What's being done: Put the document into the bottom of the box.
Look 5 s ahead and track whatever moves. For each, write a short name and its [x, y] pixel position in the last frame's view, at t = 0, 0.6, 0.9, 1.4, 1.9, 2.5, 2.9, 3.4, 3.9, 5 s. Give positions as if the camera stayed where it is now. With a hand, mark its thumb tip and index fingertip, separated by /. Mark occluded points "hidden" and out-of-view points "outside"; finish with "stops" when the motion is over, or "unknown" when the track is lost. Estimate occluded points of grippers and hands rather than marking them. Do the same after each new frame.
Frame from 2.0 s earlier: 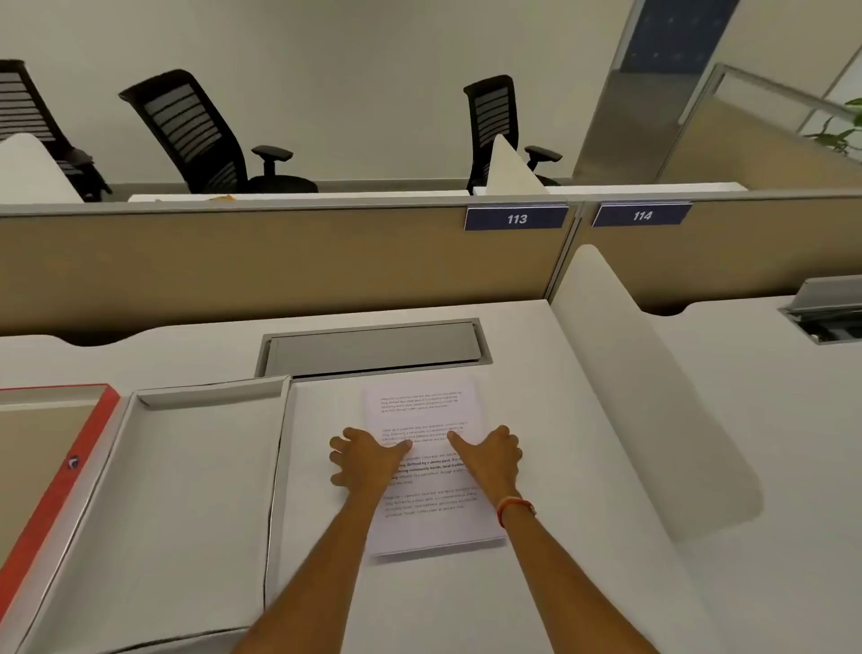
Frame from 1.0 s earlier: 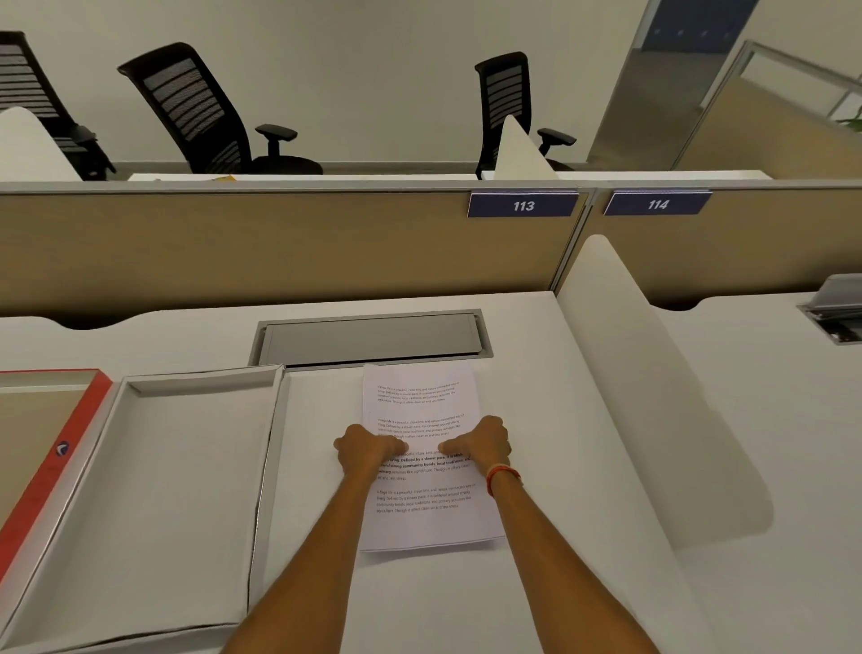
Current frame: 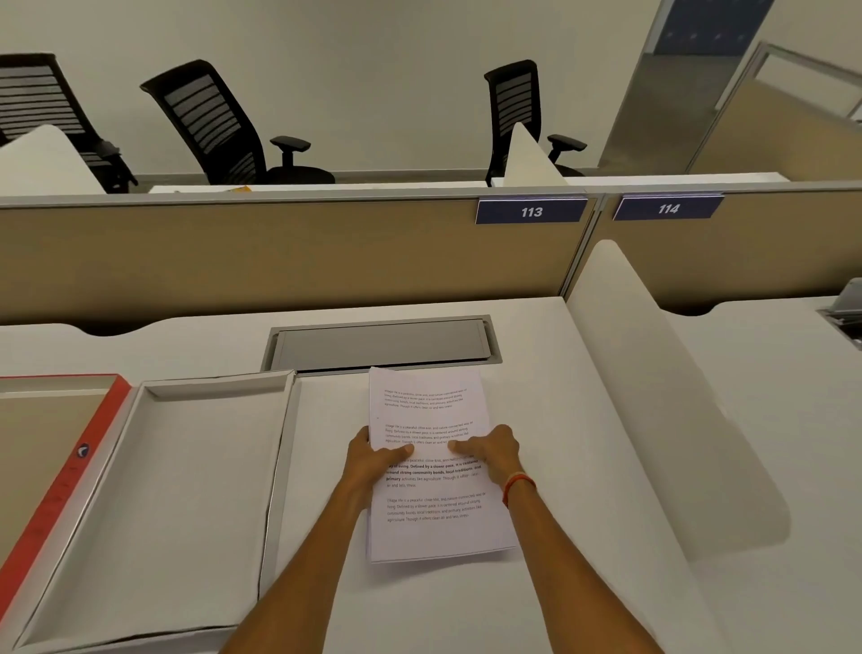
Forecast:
stack of printed white paper: [435, 460] [455, 409] [460, 423] [453, 411] [453, 405] [452, 402] [432, 407] [329, 436] [216, 464] [193, 481]
left hand: [412, 451]/[391, 433] [430, 413]/[404, 382] [430, 421]/[407, 386] [425, 413]/[396, 379] [421, 409]/[400, 382] [417, 400]/[399, 382] [391, 394]/[365, 375] [288, 420]/[278, 404] [166, 450]/[169, 429] [150, 477]/[146, 458]
right hand: [450, 447]/[471, 443] [485, 403]/[503, 379] [489, 416]/[507, 386] [477, 421]/[499, 388] [475, 406]/[498, 376] [476, 398]/[492, 381] [455, 392]/[472, 376] [354, 418]/[383, 406] [235, 446]/[279, 431] [226, 473]/[238, 455]

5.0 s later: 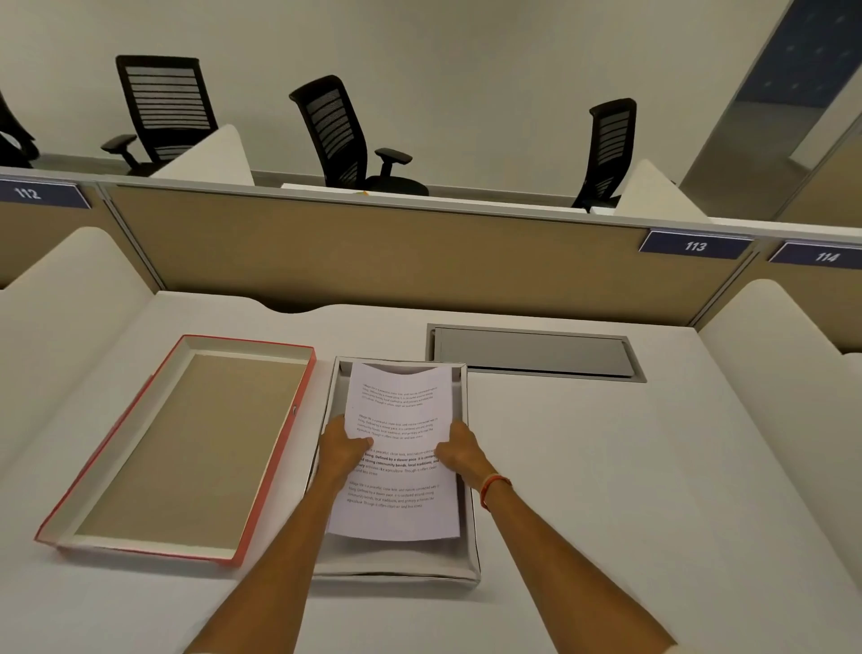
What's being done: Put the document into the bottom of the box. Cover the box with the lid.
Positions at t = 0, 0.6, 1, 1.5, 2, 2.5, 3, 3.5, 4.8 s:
left hand: [373, 439]/[361, 422] [369, 445]/[363, 428] [366, 443]/[361, 428] [365, 457]/[360, 439] [359, 458]/[352, 449] [331, 441]/[329, 428] [207, 425]/[198, 405] [116, 466]/[92, 440] [389, 546]/[390, 527]
right hand: [434, 446]/[436, 432] [439, 448]/[442, 440] [437, 447]/[441, 440] [438, 455]/[444, 445] [448, 461]/[452, 448] [447, 453]/[451, 447] [345, 428]/[358, 402] [262, 461]/[292, 437] [414, 392]/[403, 379]

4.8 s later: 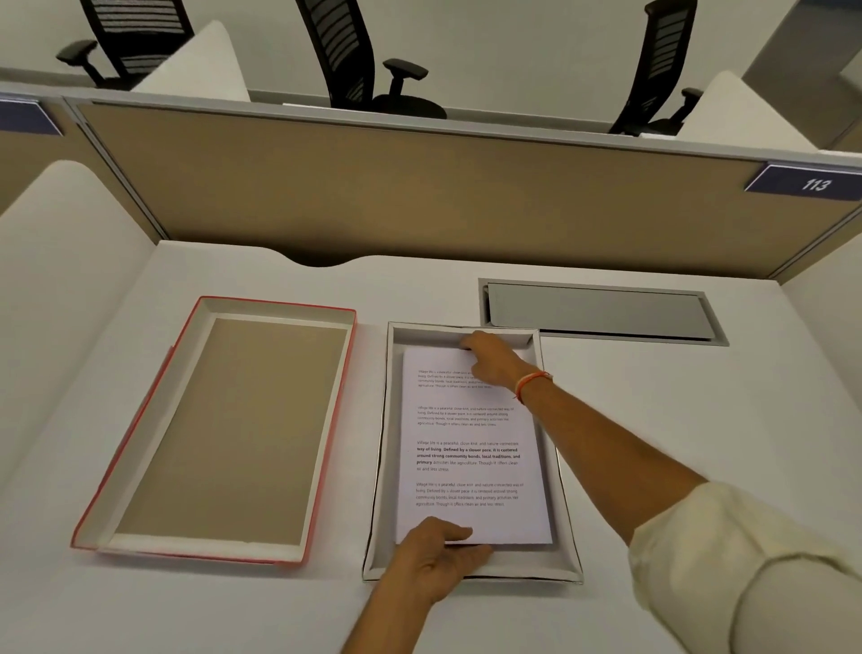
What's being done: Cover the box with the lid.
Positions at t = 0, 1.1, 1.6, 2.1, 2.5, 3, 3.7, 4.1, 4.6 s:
red box lid: [234, 423] [240, 428] [226, 414] [334, 423] [385, 433] [447, 427] [467, 442] [465, 448] [475, 452]
left hand: [479, 548]/[474, 523] [159, 442]/[135, 421] [124, 398]/[110, 391] [384, 404]/[331, 363] [330, 400]/[322, 447] [362, 405]/[367, 396] [395, 410]/[385, 396] [396, 423]/[375, 398] [457, 433]/[421, 389]
right hand: [480, 364]/[464, 347] [308, 448]/[335, 423] [337, 460]/[344, 447] [349, 337]/[354, 329] [432, 353]/[418, 344] [564, 374]/[540, 390] [561, 415]/[557, 408] [550, 421]/[554, 409] [516, 440]/[547, 393]

